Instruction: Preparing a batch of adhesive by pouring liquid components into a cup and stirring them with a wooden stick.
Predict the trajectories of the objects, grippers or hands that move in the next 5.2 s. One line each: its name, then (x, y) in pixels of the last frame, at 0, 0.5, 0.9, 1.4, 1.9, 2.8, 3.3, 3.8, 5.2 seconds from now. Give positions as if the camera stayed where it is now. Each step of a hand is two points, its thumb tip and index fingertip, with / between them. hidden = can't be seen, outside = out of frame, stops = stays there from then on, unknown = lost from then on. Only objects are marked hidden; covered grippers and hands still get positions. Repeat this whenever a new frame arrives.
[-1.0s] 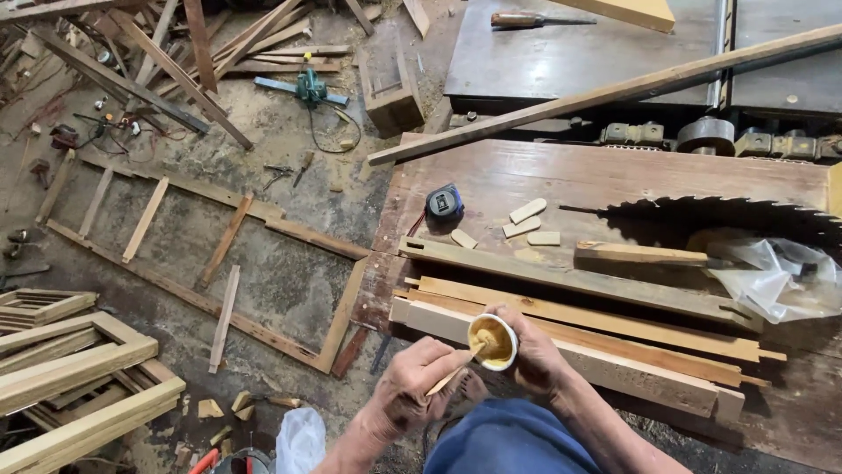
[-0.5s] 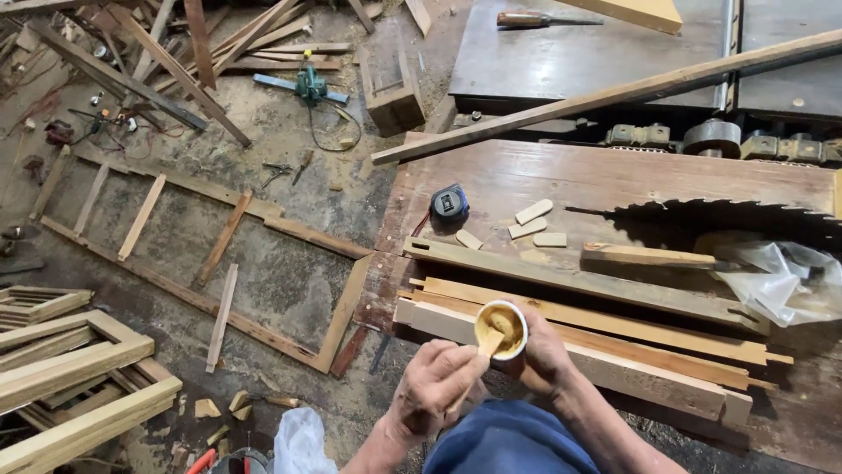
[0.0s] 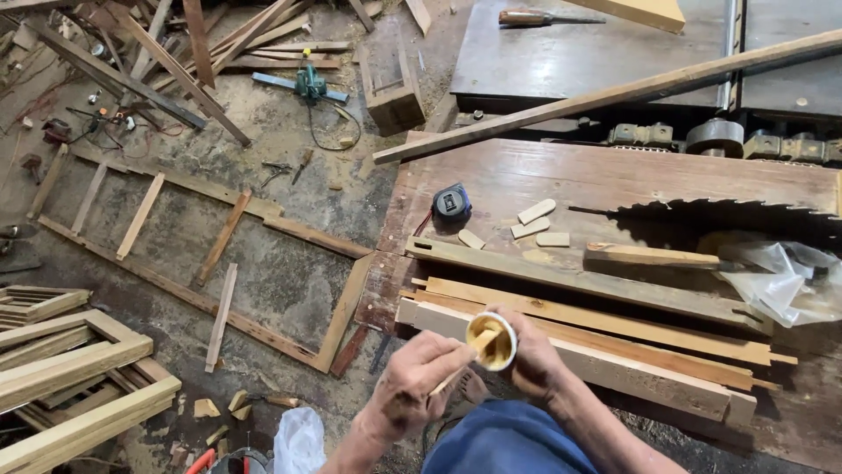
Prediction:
white cup of yellow glue: (491, 341) (501, 341) (499, 343) (507, 341) (508, 337) (505, 350) (477, 370) (343, 372) (174, 378)
flat wooden stirring stick: (462, 362) (469, 362) (474, 377) (477, 356) (466, 364) (484, 392) (430, 408) (255, 415) (34, 400)
left hand: (464, 365)/(476, 352) (465, 369)/(478, 352) (471, 377)/(483, 361) (483, 363)/(489, 349) (471, 369)/(477, 356) (478, 394)/(492, 376) (432, 405)/(433, 394) (257, 416)/(260, 399) (34, 401)/(41, 390)
right hand: (490, 312)/(484, 317) (503, 309)/(493, 318) (504, 307)/(492, 316) (507, 308)/(497, 316) (502, 309)/(496, 319) (505, 323)/(494, 327) (467, 334)/(462, 350) (335, 338)/(331, 355) (172, 380)/(165, 368)

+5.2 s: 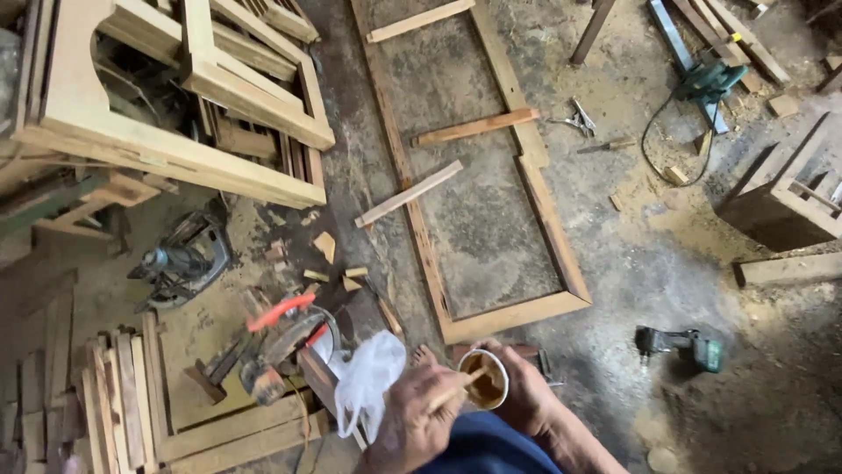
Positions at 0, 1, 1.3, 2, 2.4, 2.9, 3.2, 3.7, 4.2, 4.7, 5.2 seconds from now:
white cup of yellow glue: (483, 379) (465, 117) (462, 30) (414, 49) (430, 50) (437, 94) (488, 212) (592, 281) (621, 223) (502, 252) (495, 335)
flat wooden stirring stick: (460, 386) (439, 52) (423, 18) (374, 66) (409, 70) (442, 126) (509, 231) (628, 284) (663, 215) (526, 261) (513, 341)
left hand: (464, 392)/(475, 379) (431, 59)/(445, 47) (421, 14)/(428, 17) (381, 51)/(364, 76) (418, 54)/(410, 56) (436, 110)/(431, 115) (494, 221)/(499, 236) (611, 284)/(614, 300) (639, 221)/(646, 236) (515, 260)/(513, 269) (502, 345)/(504, 337)
right hand: (478, 378)/(477, 351) (471, 98)/(455, 103) (463, 10)/(452, 26) (403, 30)/(401, 47) (424, 59)/(431, 73) (418, 89)/(433, 104) (430, 67)/(438, 68) (412, 98)/(430, 113) (405, 146)/(409, 145) (414, 151)/(424, 146) (452, 213)/(450, 222)

